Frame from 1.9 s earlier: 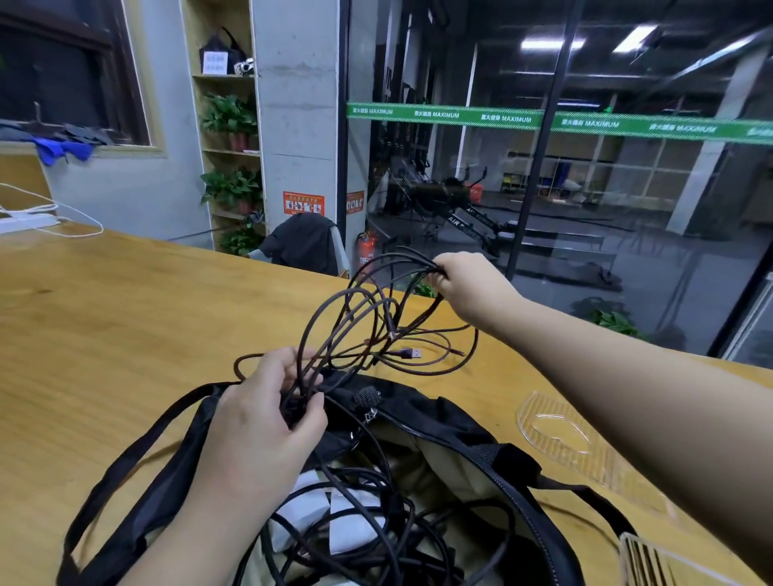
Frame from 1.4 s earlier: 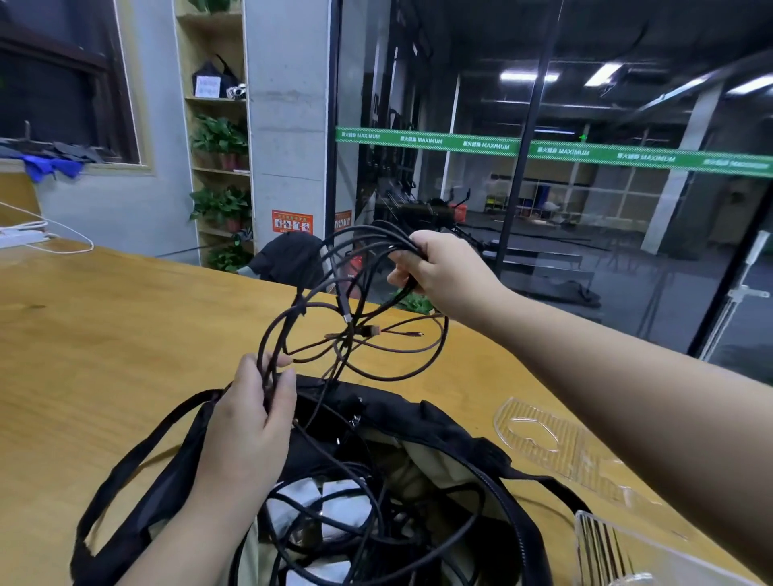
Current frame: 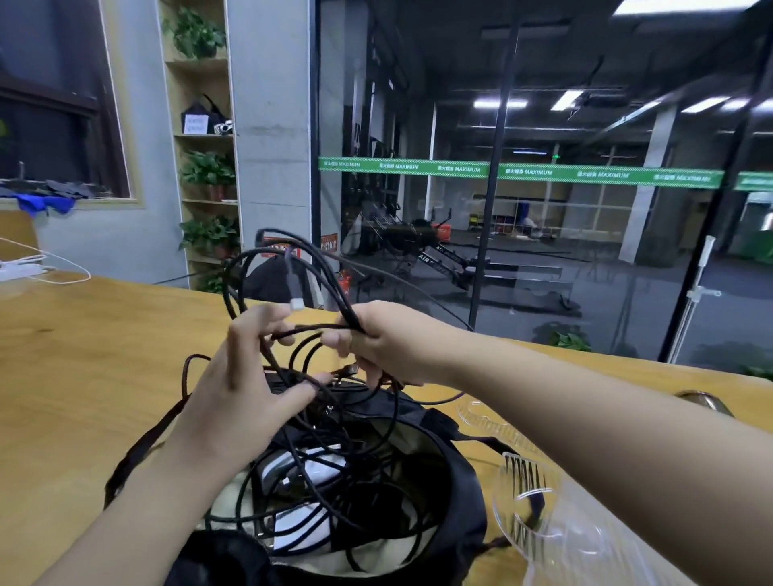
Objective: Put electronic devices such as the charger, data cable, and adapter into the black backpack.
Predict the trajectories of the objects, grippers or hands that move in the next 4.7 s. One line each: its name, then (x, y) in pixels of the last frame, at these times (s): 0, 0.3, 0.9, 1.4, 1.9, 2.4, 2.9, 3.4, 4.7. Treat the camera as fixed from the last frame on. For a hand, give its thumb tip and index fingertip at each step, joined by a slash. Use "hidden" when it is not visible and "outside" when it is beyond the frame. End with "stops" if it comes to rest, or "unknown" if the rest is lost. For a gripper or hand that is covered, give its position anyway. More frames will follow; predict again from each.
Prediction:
bundle of black cables: (308, 320) (298, 342) (304, 372) (305, 411) (308, 398) (326, 364) (288, 404) (294, 423) (283, 409)
black backpack: (314, 501) (314, 501) (314, 501) (317, 515) (324, 510) (323, 499) (318, 506) (318, 520) (330, 502)
left hand: (328, 385)/(290, 306) (317, 383)/(341, 296) (262, 339)/(258, 342) (258, 424)/(274, 406) (265, 365)/(267, 367) (310, 413)/(330, 405) (352, 454)/(359, 385) (363, 484)/(409, 464) (369, 466)/(357, 481)
right hand: (317, 332)/(339, 352) (307, 366)/(315, 333) (372, 448)/(385, 351) (430, 394)/(440, 405) (408, 339)/(423, 359) (435, 343)/(426, 349) (416, 329)/(414, 335) (418, 343)/(402, 343) (418, 302)/(429, 321)

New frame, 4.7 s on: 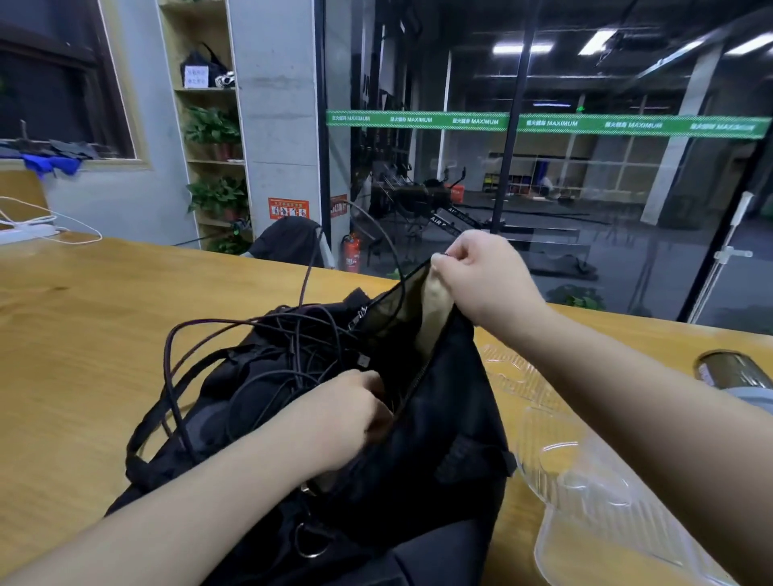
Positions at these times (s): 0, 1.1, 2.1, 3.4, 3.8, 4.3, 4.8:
bundle of black cables: (296, 362) (320, 385) (326, 428) (341, 402) (362, 404) (389, 457) (380, 458)
black backpack: (344, 453) (337, 447) (356, 458) (321, 472) (325, 471) (365, 457) (365, 458)
left hand: (383, 418)/(372, 433) (411, 296)/(384, 292) (412, 337)/(430, 303) (306, 335)/(265, 356) (356, 302)/(348, 324) (460, 308)/(400, 255) (415, 374)/(400, 302)
right hand: (436, 252)/(447, 272) (439, 268)/(454, 283) (447, 274)/(460, 290) (405, 307)/(413, 320) (438, 299)/(445, 314) (447, 288)/(446, 303) (470, 296)/(462, 312)

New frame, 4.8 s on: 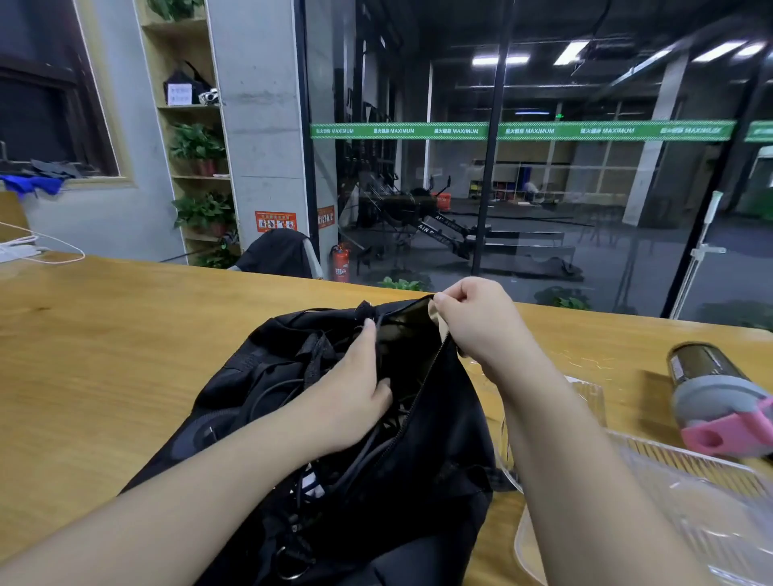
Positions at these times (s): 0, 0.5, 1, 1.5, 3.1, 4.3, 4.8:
bundle of black cables: (356, 457) (337, 457) (342, 440) (341, 422) stops
black backpack: (344, 459) (346, 458) (361, 455) (338, 482) (333, 481) (312, 479) (291, 535)
left hand: (395, 376)/(378, 308) (402, 386)/(394, 370) (411, 349)/(376, 329) (343, 396)/(328, 336) (342, 389)/(334, 384) (299, 285)/(337, 264) (576, 362)/(586, 326)
right hand: (444, 298)/(437, 314) (448, 282)/(440, 301) (445, 296)/(441, 312) (422, 309)/(427, 317) (392, 334)/(390, 331) (419, 317)/(419, 325) (591, 376)/(605, 359)

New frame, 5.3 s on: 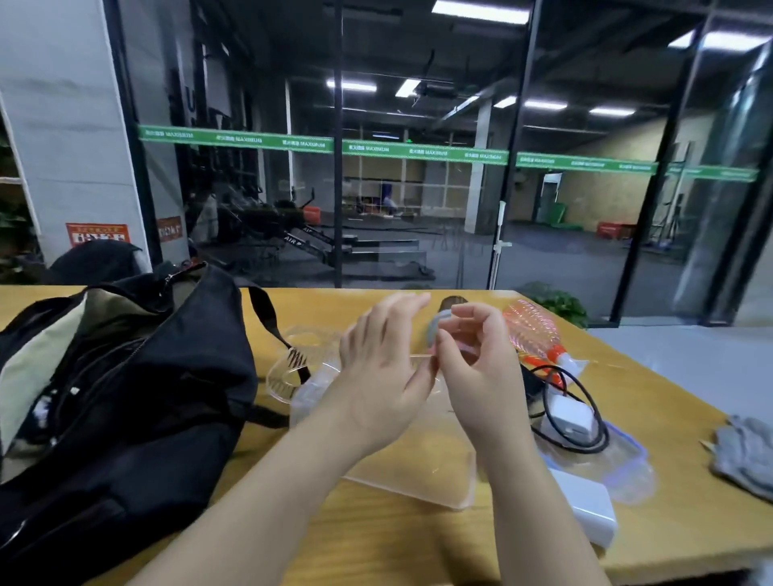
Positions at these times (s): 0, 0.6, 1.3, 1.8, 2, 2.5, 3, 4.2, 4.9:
small white charger: (506, 456) (506, 456) (524, 455) (470, 359) (360, 327) (101, 351) (90, 407) (102, 447) (102, 447)
large white charger: (582, 507) (582, 507) (568, 496) (510, 407) (414, 369) (157, 308) (153, 350) (191, 386) (191, 386)
left hand: (437, 350)/(431, 290) (509, 449)/(514, 404) (507, 439)/(519, 430) (464, 362)/(487, 334) (348, 337)/(376, 301) (97, 350)/(115, 311) (55, 410)/(79, 366) (453, 317)/(437, 259) (497, 345)/(517, 313)
right hand: (438, 329)/(446, 311) (534, 441)/(540, 431) (537, 511)/(538, 450) (471, 428)/(490, 374) (377, 388)/(398, 329) (131, 280)/(155, 266) (137, 356)/(165, 332) (453, 314)/(454, 297) (513, 397)/(508, 354)

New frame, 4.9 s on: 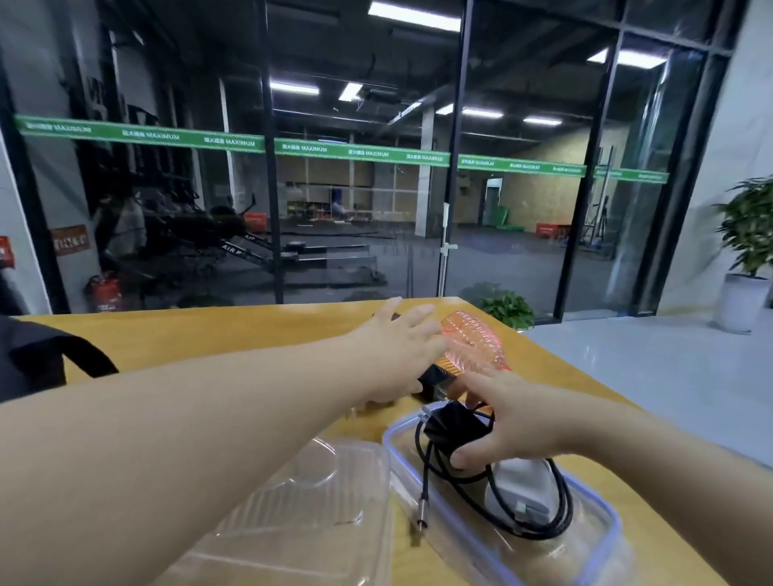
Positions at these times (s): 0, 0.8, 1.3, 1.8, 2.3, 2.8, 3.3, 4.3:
slim black power adapter: (432, 381) (444, 387) (448, 346) (367, 311) outside outside outside hidden
square black power adapter: (457, 429) (452, 423) (463, 412) (448, 359) (138, 351) outside outside hidden
left hand: (428, 377)/(451, 333) (430, 386)/(442, 381) (437, 351)/(455, 327) (354, 333)/(368, 287) outside/(3, 294) outside outside outside
right hand: (446, 457)/(441, 389) (433, 446)/(462, 414) (453, 422)/(470, 397) (441, 388)/(444, 339) (142, 405)/(145, 305) outside outside (21, 372)/(7, 343)

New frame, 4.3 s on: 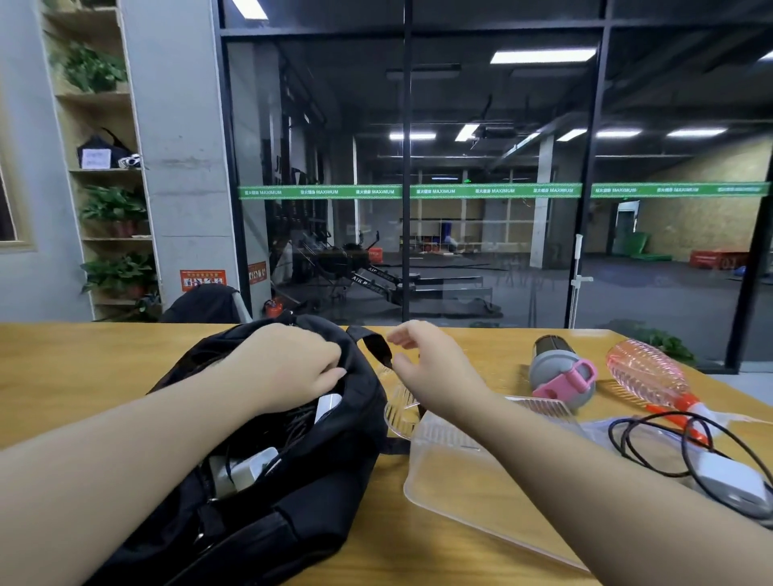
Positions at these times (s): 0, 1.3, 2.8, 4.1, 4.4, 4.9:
white cube charger: (731, 482) (734, 478) (703, 378) (271, 389) (290, 383) (312, 408)
coiled black data cable: (682, 453) (692, 465) (656, 392) (263, 346) (284, 365) (287, 381)
left hand: (350, 361)/(326, 366) (704, 416)/(644, 391) (607, 351)/(629, 322) (236, 359)/(237, 326) (277, 381)/(270, 372) (298, 403)/(306, 384)
right hand: (394, 347)/(382, 332) (710, 488)/(703, 441) (680, 405)/(692, 362) (260, 406)/(290, 367) (285, 390)/(332, 348) (325, 438)/(328, 391)

